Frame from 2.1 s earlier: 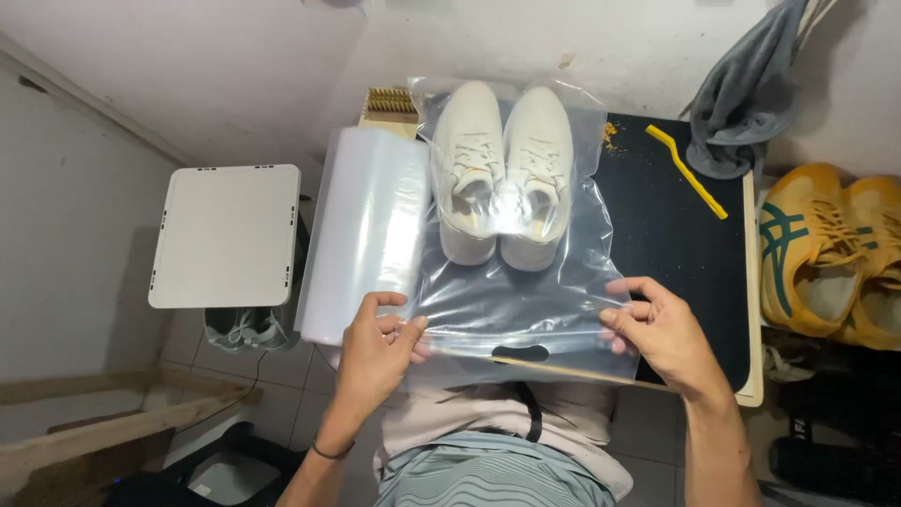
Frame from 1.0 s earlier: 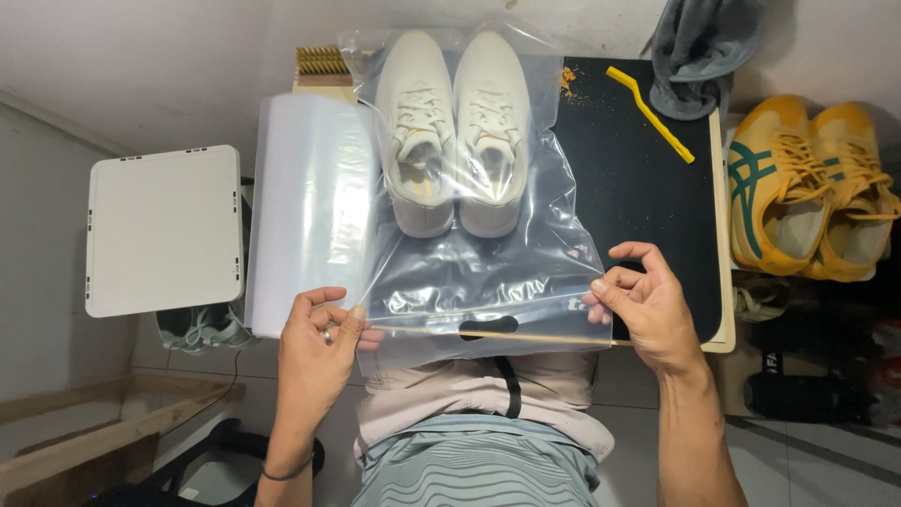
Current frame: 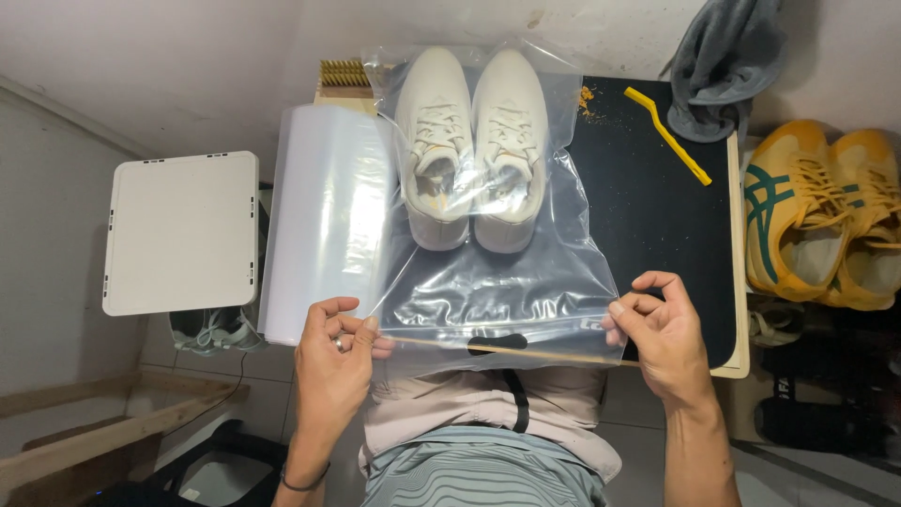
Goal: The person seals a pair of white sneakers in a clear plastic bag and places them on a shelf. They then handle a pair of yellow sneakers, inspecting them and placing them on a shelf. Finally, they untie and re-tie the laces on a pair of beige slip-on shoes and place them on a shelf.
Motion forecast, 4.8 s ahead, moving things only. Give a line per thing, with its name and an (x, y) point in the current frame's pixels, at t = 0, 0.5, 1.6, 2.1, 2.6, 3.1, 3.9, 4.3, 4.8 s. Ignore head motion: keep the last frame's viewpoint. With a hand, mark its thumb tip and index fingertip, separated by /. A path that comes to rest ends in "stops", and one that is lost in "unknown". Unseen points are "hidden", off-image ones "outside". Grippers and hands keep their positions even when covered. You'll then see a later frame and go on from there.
left hand: (369, 315)/(359, 309) (372, 316)/(362, 314) (383, 325)/(359, 301) (402, 323)/(364, 285) (414, 322)/(414, 319) (420, 324)/(429, 328) (423, 326)/(434, 330) (437, 329)/(441, 337) (433, 328)/(438, 333)
right hand: (614, 306)/(633, 289) (612, 309)/(636, 293) (583, 311)/(613, 282) (584, 311)/(619, 281) (574, 319)/(570, 317) (575, 344)/(541, 316) (444, 324)/(440, 337) (449, 325)/(449, 336) (466, 321)/(461, 334)

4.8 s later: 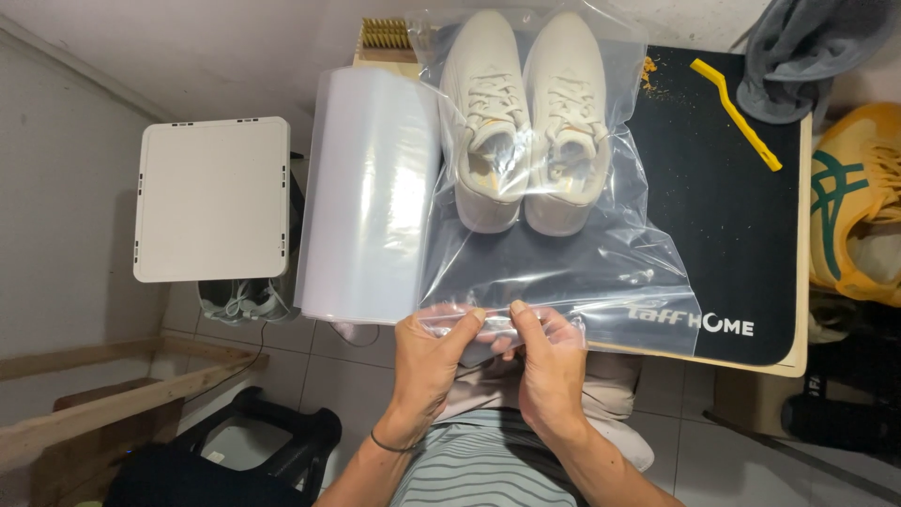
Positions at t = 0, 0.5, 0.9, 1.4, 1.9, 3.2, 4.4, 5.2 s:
left hand: (483, 311)/(487, 317) (494, 318)/(503, 318) (496, 310)/(506, 314) (496, 311)/(504, 310) (505, 308)/(513, 305) (509, 308)/(515, 310) (536, 313)/(534, 311) (521, 307)/(523, 302)
right hand: (514, 305)/(508, 318) (518, 304)/(512, 320) (527, 307)/(525, 319) (529, 304)/(524, 313) (529, 305)/(525, 312) (576, 303)/(574, 310) (598, 303)/(587, 313) (602, 304)/(601, 316)

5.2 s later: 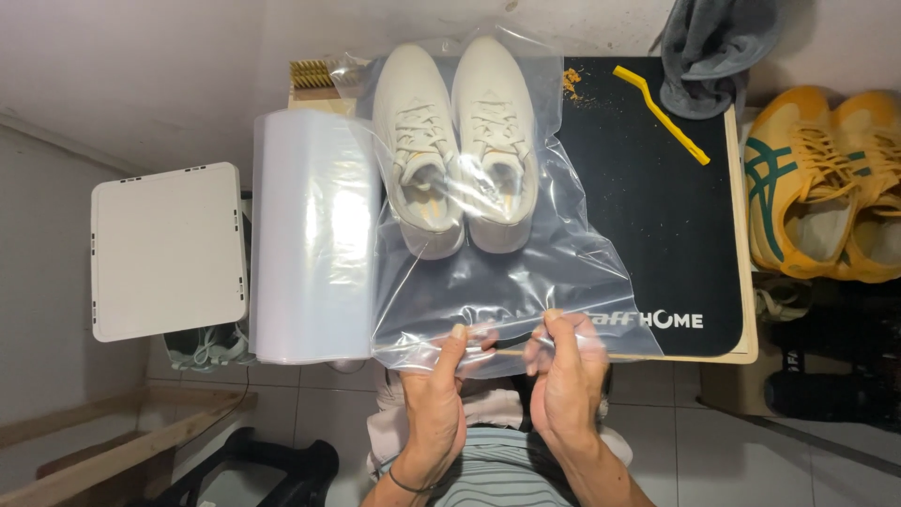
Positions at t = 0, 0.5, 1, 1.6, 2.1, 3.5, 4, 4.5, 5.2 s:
clear plastic bag with white sneakers: (467, 197) (468, 195) (469, 197) (467, 201) (464, 192) (458, 148) (469, 158) (435, 206) (85, 210)
left hand: (464, 327)/(470, 321) (463, 325)/(464, 321) (453, 326)/(465, 322) (432, 327)/(450, 329) (389, 342)/(359, 287) (431, 156)/(362, 151) (439, 182)/(381, 148) (355, 293)/(307, 215) outside
right hand: (549, 314)/(549, 326) (576, 307)/(576, 314) (598, 306)/(596, 311) (628, 299)/(627, 301) (629, 280)/(619, 282) (544, 143)/(555, 132) (526, 127)/(520, 135) (509, 238)/(499, 191) (10, 232)/(115, 213)

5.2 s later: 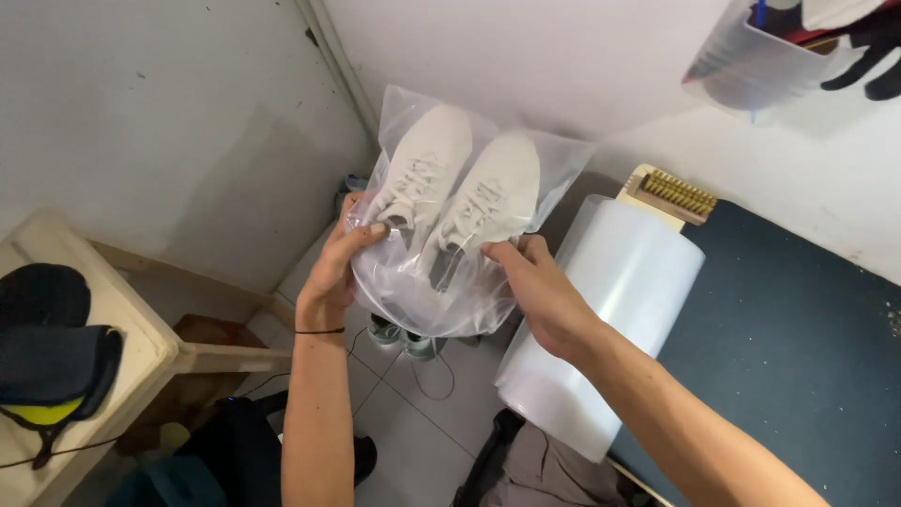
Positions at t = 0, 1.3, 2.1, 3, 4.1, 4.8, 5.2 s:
clear plastic bag with white sneakers: (453, 211) (461, 238) (543, 264) stops
left hand: (382, 226)/(379, 202) (451, 241)/(461, 225) outside outside outside outside outside
right hand: (478, 238)/(504, 241) (484, 272)/(480, 258) outside outside outside outside outside

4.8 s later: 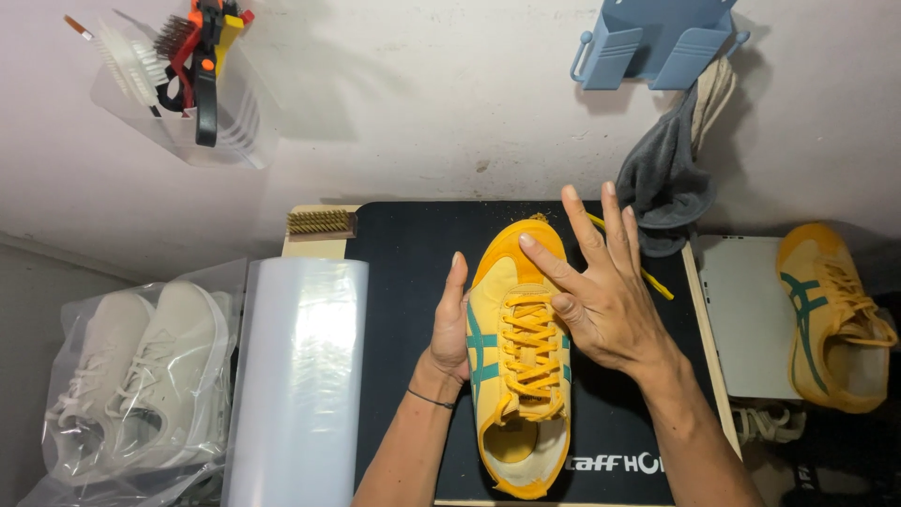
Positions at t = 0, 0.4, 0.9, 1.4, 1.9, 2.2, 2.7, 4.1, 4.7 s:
yellow sneaker with green stripes: (520, 356) (523, 360) (519, 344) (662, 346) (788, 310) (774, 298) (759, 298) (782, 305) (761, 319)
yellow sneaker with green stripes: (833, 317) (833, 317) (833, 317) (833, 317) (833, 317) (833, 317) (833, 317) (896, 298) (623, 342)
left hand: (460, 248)/(539, 267) (464, 255)/(553, 269) (451, 249)/(549, 255) (602, 265)/(689, 280) (819, 357)/(755, 309) (774, 334)/(738, 287) (770, 344)/(733, 279) (832, 352)/(877, 287) (544, 265)/(595, 258)
right hand: (550, 300)/(521, 241) (582, 290)/(550, 221) (616, 308)/(585, 292) (776, 385)/(689, 346) outside/(874, 314) (875, 276)/(845, 293) (806, 284)/(827, 299) outside (702, 388)/(684, 327)

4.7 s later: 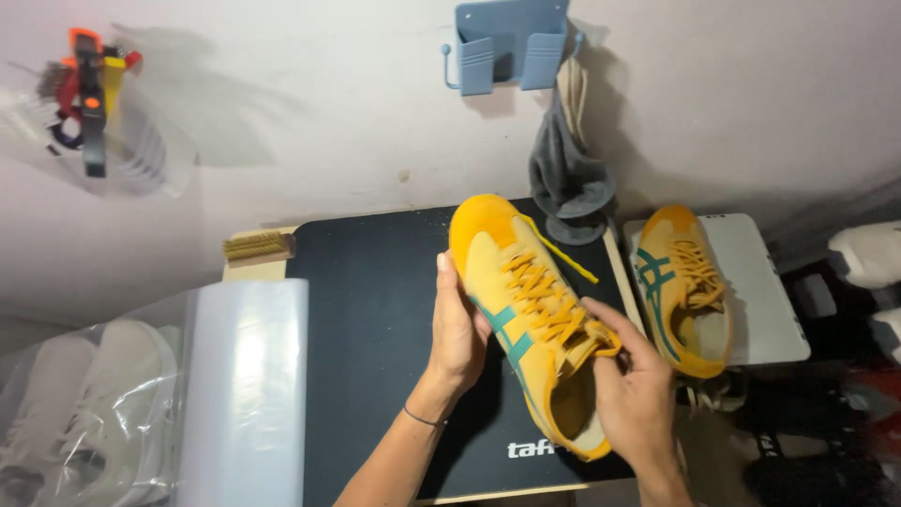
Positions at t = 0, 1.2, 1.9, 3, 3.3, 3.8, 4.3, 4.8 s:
yellow sneaker with green stripes: (535, 324) (440, 361) (444, 362) (436, 358) (459, 348) (472, 360) (475, 349) (485, 347)
left hand: (442, 257)/(493, 247) (385, 265)/(469, 274) (376, 267)/(468, 278) (356, 267)/(443, 267) (361, 270)/(440, 260) (393, 256)/(444, 280) (397, 308)/(464, 293) (414, 312)/(487, 297)
right hand: (607, 358)/(586, 303) (461, 286)/(426, 235) (458, 267)/(429, 220) (491, 318)/(489, 252) (481, 313)/(463, 275) (496, 309)/(457, 298) (509, 301)/(476, 289) (536, 304)/(489, 290)

